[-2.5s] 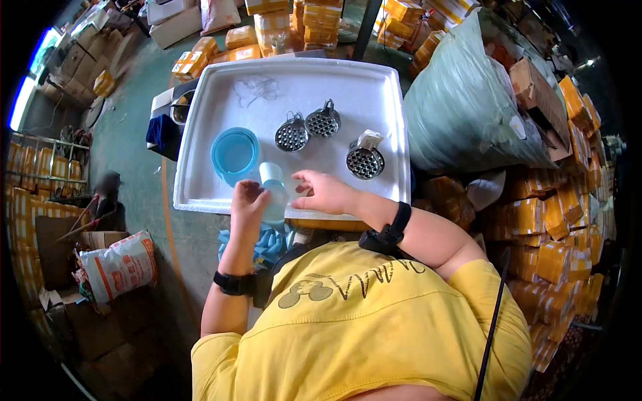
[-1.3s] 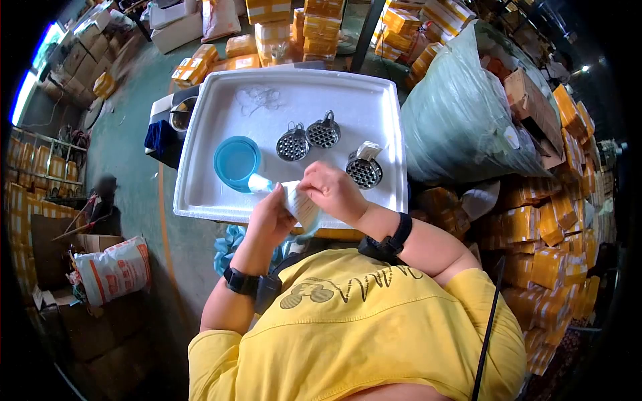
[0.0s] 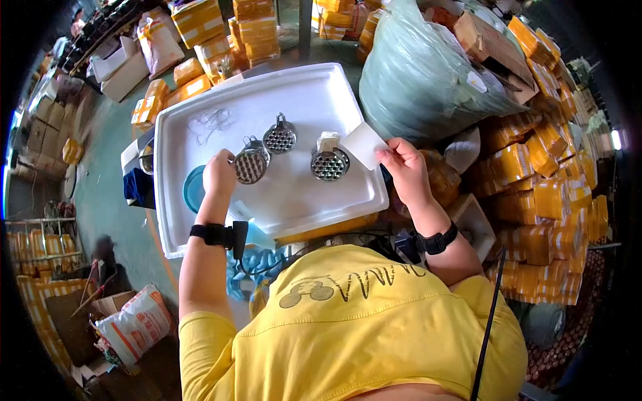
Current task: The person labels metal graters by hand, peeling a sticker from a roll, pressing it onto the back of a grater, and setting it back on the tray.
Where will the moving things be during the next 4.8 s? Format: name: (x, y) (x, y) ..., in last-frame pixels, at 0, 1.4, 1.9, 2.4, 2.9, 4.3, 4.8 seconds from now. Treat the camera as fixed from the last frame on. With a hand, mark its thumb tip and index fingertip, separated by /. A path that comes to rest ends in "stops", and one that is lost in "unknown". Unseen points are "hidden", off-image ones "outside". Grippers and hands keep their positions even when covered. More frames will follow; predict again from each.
round metal grater: (249, 166) (298, 224) (298, 220) (297, 233) (302, 224) (301, 216) (308, 221)
white sticker label: (364, 145) (310, 181) (306, 186) (316, 202) (296, 191) (287, 179) (298, 183)
left hand: (234, 164)/(229, 158) (300, 208)/(305, 191) (299, 205)/(304, 194) (302, 213)/(306, 208) (298, 203)/(307, 195) (289, 194)/(295, 192) (296, 197)/(304, 195)
right hand: (378, 153)/(376, 150) (320, 178)/(311, 170) (316, 182)/(307, 174) (332, 191)/(306, 191) (308, 180)/(303, 178) (298, 181)/(293, 149) (300, 185)/(299, 179)

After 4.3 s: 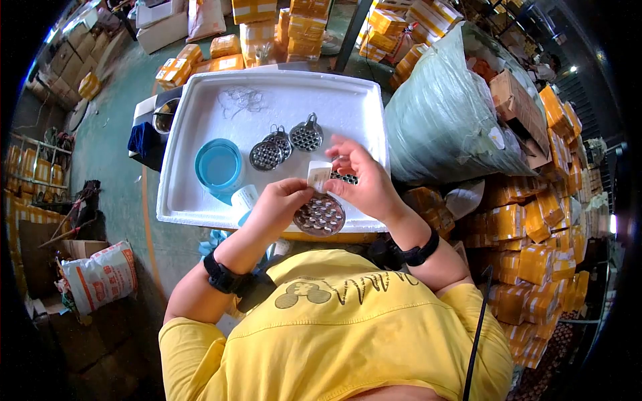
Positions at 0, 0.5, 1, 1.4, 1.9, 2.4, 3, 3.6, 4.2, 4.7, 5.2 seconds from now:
round metal grater: (320, 215) (325, 221) (325, 226) (331, 229) (323, 229) (329, 236) (335, 235) (350, 174) stops
white sticker label: (319, 175) (326, 182) (326, 189) (328, 194) (320, 195) (324, 207) (326, 204) (356, 152) stops
white sticker label: hidden hidden hidden hidden hidden hidden hidden hidden hidden (273, 196) (281, 207)
left hand: (311, 191)/(316, 191) (317, 195)/(324, 196) (324, 199)/(319, 198) (325, 200)/(321, 201) (315, 190)/(311, 193) (317, 199)/(313, 204) (319, 205)/(318, 203) (250, 191)/(252, 189) (257, 193)/(253, 193) (261, 181)/(265, 177) (260, 182)/(271, 190)
right hand: (328, 181)/(332, 150) (326, 185)/(326, 179) (327, 189)/(330, 192) (327, 183)/(328, 182) (326, 204)/(325, 203) (325, 198)/(324, 198) (329, 211)/(327, 208) (365, 153)/(365, 144) (292, 217)/(288, 201) (297, 207)/(296, 188) (288, 198)/(284, 191)

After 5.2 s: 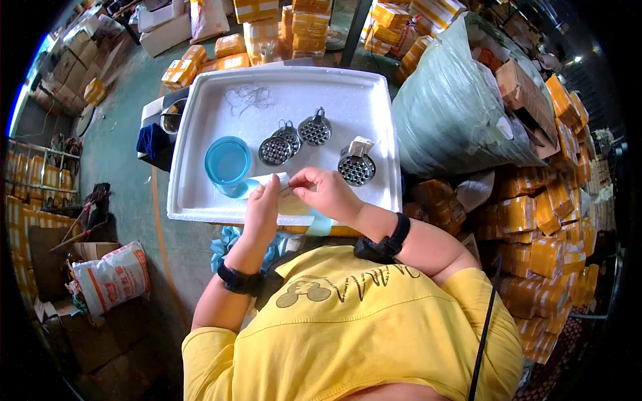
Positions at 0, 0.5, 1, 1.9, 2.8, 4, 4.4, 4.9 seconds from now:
round metal grater: (274, 151) (274, 151) (274, 151) (310, 200) (311, 204) (323, 203) (329, 201) (332, 200)
white sticker label: (291, 200) (291, 207) (363, 143) (345, 166) (338, 183) (329, 174) (330, 175) (329, 167)
left hand: (270, 177)/(281, 184) (269, 180)/(284, 185) (265, 162)/(258, 159) (310, 182)/(312, 178) (311, 188)/(320, 181) (313, 186)/(322, 182) (315, 178)/(322, 180) (322, 177)/(320, 179)
right hand: (298, 191)/(293, 184) (301, 196)/(298, 192) (376, 154)/(385, 142) (355, 172)/(348, 154) (356, 179)/(346, 152) (335, 171)/(339, 164) (336, 168)/(340, 162) (338, 169)/(337, 157)

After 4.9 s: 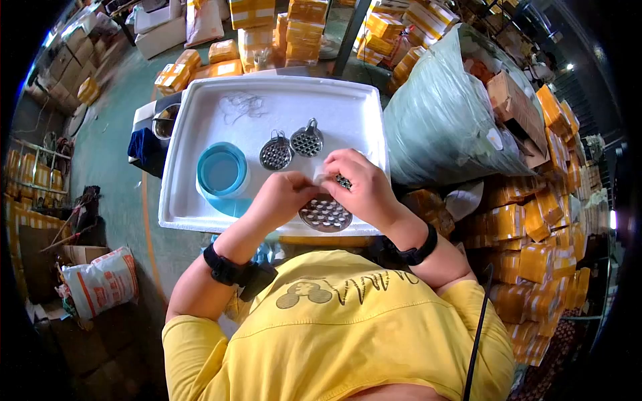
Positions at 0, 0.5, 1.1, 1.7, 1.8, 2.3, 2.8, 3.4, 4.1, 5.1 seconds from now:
round metal grater: (325, 213) (324, 226) (326, 219) (326, 236) (328, 239) (354, 186) (356, 181) (349, 184) (356, 168) (353, 150)
stack of labelled metal graters: (344, 180) (344, 180) (344, 180) (344, 180) (344, 180) (344, 180) (344, 180) (348, 182) (353, 165) (352, 148)
white sticker label: (322, 179) (324, 186) (326, 183) (325, 208) (327, 210) (357, 162) (360, 159) (354, 160) (358, 139) (354, 129)
left hand: (315, 190)/(313, 191) (318, 199)/(316, 202) (322, 197)/(318, 197) (323, 195)/(321, 202) (322, 196)/(320, 203) (312, 196)/(313, 195) (328, 200)/(328, 202) (342, 197)/(323, 172) (353, 154)/(336, 145) (253, 213)/(249, 211)
right hand: (331, 182)/(331, 171) (327, 191)/(326, 189) (327, 188)/(328, 188) (329, 199)/(330, 197) (329, 203)/(330, 199) (366, 160)/(367, 155) (347, 327)/(356, 321) (364, 185)/(378, 167) (354, 152)/(356, 148) (293, 207)/(288, 195)

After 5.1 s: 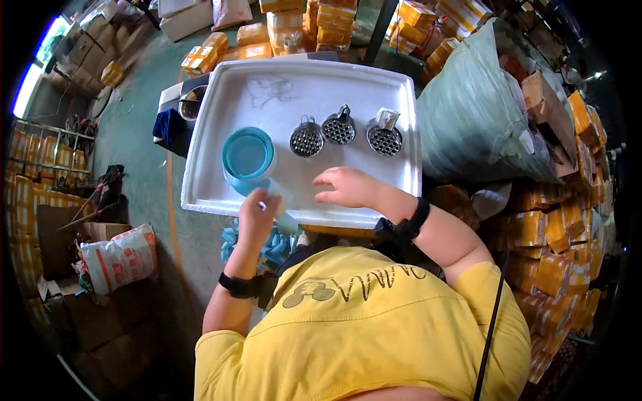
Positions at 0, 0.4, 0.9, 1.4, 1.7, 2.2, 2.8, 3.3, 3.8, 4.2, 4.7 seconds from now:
round metal grater: (306, 141) (306, 141) (306, 141) (306, 141) (306, 141) (306, 141) (316, 158) (314, 176) (315, 205) (316, 211) (318, 227)
round metal grater: hidden hidden hidden hidden hidden hidden (320, 157) (324, 159) (308, 165) stops
white sticker label: hidden (299, 167) (293, 189) (260, 187) (241, 195) (351, 152) (411, 186) (382, 166) (336, 174) (337, 185) (335, 197)
left hand: (279, 200)/(274, 198) (309, 211)/(312, 208) (273, 179)/(288, 181) (243, 171)/(258, 172) (224, 179)/(240, 175) (234, 177)/(230, 175) (309, 159)/(314, 140) (309, 169)/(311, 160) (312, 195)/(325, 178) (313, 198)/(324, 183) (319, 212)/(333, 202)
right hand: (321, 197)/(316, 183) (304, 166)/(299, 167) (299, 184)/(293, 170) (265, 174)/(262, 168) (252, 188)/(248, 185) (364, 162)/(372, 155) (419, 198)/(422, 193) (392, 176)/(391, 169) (349, 178)/(338, 164) (352, 189)/(343, 168) (351, 209)/(346, 209)

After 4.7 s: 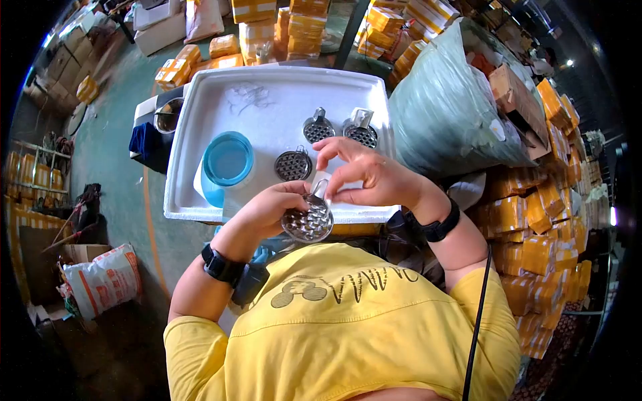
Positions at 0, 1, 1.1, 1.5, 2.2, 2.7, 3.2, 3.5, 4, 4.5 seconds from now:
round metal grater: (307, 220) (317, 209) (316, 209) (313, 205) (316, 215) (322, 215) (309, 217) (310, 219) (320, 219) (319, 224)
white sticker label: (322, 187) (314, 175) (314, 175) (313, 172) (321, 174) (322, 180) (311, 176) (310, 183) (314, 187) (315, 198)
left hand: (307, 205)/(319, 194) (309, 186)/(315, 180) (309, 185)/(315, 181) (302, 180)/(307, 177) (313, 184)/(311, 180) (310, 182)/(307, 188) (305, 179)/(302, 180) (301, 177)/(301, 184) (306, 196)/(307, 192) (310, 202)/(308, 196)
right hand: (339, 196)/(334, 195) (320, 170)/(325, 165) (318, 171)/(324, 165) (318, 175)/(319, 152) (320, 177)/(323, 173) (314, 168)/(311, 166) (313, 189)/(308, 186) (312, 195)/(306, 193) (318, 177)/(316, 176) (312, 188)/(313, 189)

